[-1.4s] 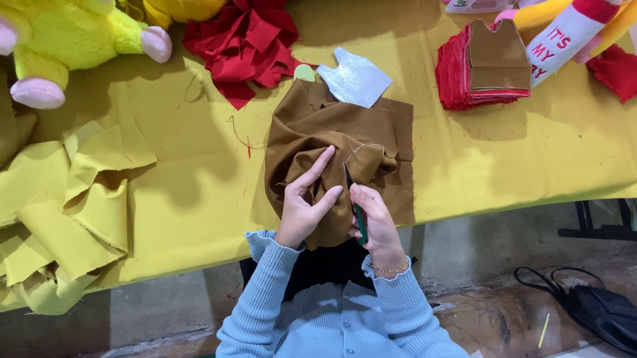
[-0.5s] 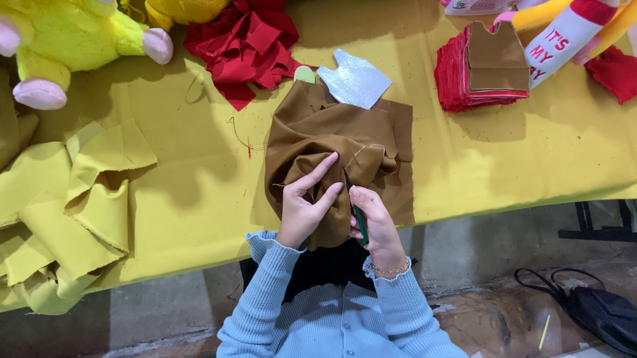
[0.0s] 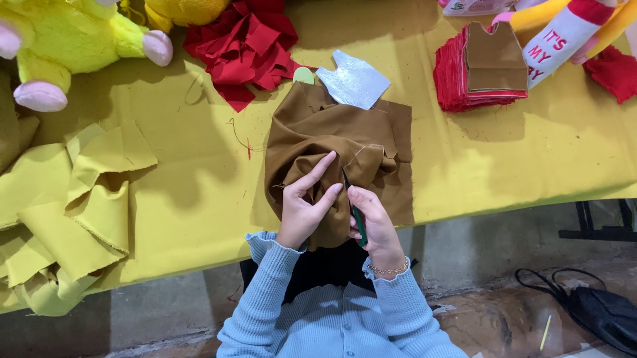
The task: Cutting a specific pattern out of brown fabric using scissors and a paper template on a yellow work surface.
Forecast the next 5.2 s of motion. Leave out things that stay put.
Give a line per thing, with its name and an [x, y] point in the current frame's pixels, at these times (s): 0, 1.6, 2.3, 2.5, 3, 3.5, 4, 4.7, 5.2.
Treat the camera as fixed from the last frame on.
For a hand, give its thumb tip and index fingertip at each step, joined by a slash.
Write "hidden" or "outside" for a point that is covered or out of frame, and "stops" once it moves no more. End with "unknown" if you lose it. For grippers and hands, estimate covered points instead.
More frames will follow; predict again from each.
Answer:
brown fabric: [335, 160] [338, 166] [332, 164] [332, 163] [340, 169] [341, 174] [339, 170] [338, 172] [336, 167]
green and red handled scissors: [355, 209] [370, 213] [381, 186] [377, 188] [402, 165] [374, 144] [390, 176] [376, 215] [369, 223]
left hand: [340, 185]/[331, 151] [326, 169]/[312, 154] [315, 168]/[301, 161] [325, 172]/[306, 159] [333, 186]/[316, 174] [333, 187]/[325, 191] [348, 177]/[320, 165] [352, 186]/[325, 174] [344, 180]/[321, 159]
right hand: [348, 187]/[347, 207] [362, 192]/[357, 203] [390, 169]/[373, 168] [386, 168]/[369, 168] [393, 163]/[390, 162] [374, 143]/[359, 152] [393, 170]/[371, 174] [368, 199]/[361, 201] [357, 194]/[350, 211]

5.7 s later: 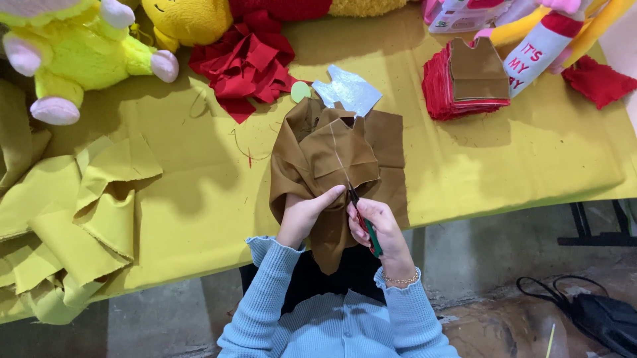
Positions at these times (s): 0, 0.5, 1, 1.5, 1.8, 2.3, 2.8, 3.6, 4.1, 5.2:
left hand: [349, 188]/[326, 174] [349, 189]/[330, 170] [349, 190]/[330, 170] [352, 190]/[332, 175] [355, 194]/[334, 179] [350, 199]/[330, 182] [347, 190]/[322, 172] [354, 200]/[336, 186] [352, 197]/[335, 186] [355, 204]/[340, 193]

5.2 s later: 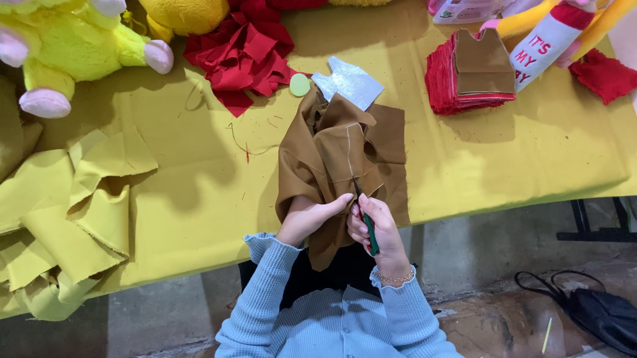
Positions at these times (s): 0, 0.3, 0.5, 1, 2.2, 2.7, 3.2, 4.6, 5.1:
right hand: [362, 195]/[354, 213] [362, 195]/[355, 213] [363, 196]/[354, 213] [362, 197]/[355, 215] [365, 196]/[356, 215] [363, 194]/[362, 224] [362, 197]/[356, 217] [365, 193]/[361, 211] [363, 195]/[353, 212]

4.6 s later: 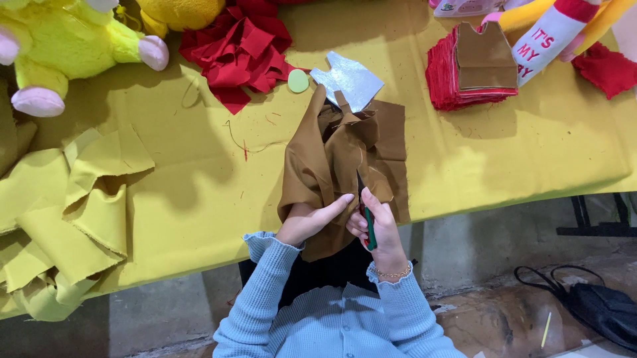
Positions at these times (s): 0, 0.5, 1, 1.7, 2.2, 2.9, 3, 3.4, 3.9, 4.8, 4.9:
green and red handled scissors: [366, 211] [365, 212] [364, 212] [363, 211] [364, 211] [380, 236] [379, 226] [369, 215] [371, 212] [373, 220] [371, 218]
right hand: [366, 189]/[362, 208] [365, 191]/[354, 209] [365, 191]/[355, 209] [364, 189]/[356, 209] [365, 189]/[358, 210] [370, 218]/[364, 237] [373, 208]/[363, 229] [364, 193]/[354, 215] [366, 190]/[354, 213] [371, 198]/[358, 223] [369, 197]/[357, 220]

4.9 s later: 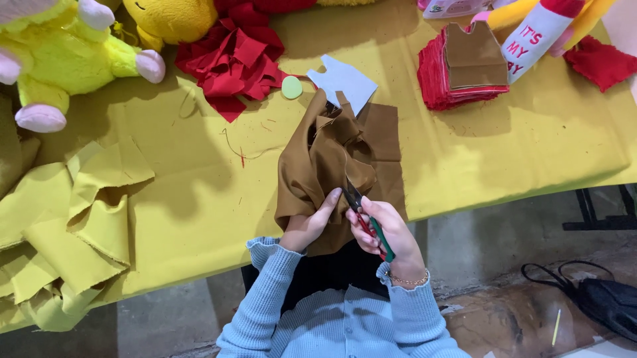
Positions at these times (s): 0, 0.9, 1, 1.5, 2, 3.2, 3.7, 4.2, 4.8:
brown fabric: [334, 169] [334, 171] [334, 171] [335, 172] [334, 171] [331, 169] [336, 166] [340, 183] [340, 181]
green and red handled scissors: [367, 220] [366, 215] [366, 213] [364, 209] [364, 208] [361, 210] [378, 189] [374, 200] [376, 193]
left hand: [337, 194]/[324, 182] [340, 192]/[329, 177] [343, 190]/[328, 172] [345, 200]/[335, 180] [333, 195]/[322, 174] [333, 176]/[312, 161] [331, 212]/[319, 231] [345, 137]/[356, 142] [353, 157]/[350, 151]
right hand: [365, 199]/[353, 223] [358, 192]/[353, 215] [360, 190]/[351, 213] [362, 187]/[350, 205] [360, 187]/[355, 209] [358, 193]/[342, 204] [385, 172]/[362, 182] [378, 197]/[352, 193] [372, 185]/[356, 176]

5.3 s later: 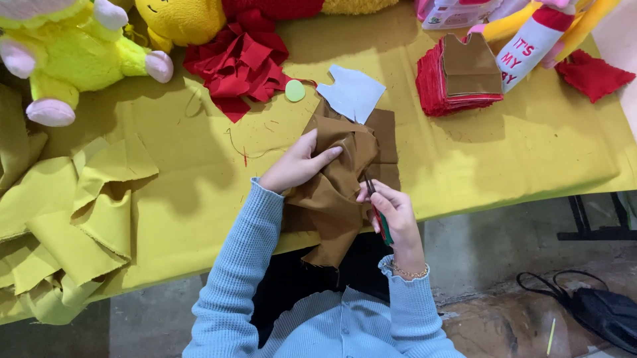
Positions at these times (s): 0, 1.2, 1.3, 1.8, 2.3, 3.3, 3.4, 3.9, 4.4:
left hand: [336, 149]/[342, 136] [357, 180]/[355, 141] [356, 181]/[354, 139] [355, 182]/[352, 138] [353, 184]/[349, 136] [353, 186]/[347, 132] stops
right hand: [375, 193]/[361, 201] [360, 193]/[367, 211] [360, 190]/[365, 210] [374, 195]/[363, 203] [374, 194]/[355, 196] [362, 196]/[355, 210] [364, 198]/[358, 213] [361, 193]/[352, 208] [366, 193]/[354, 201]

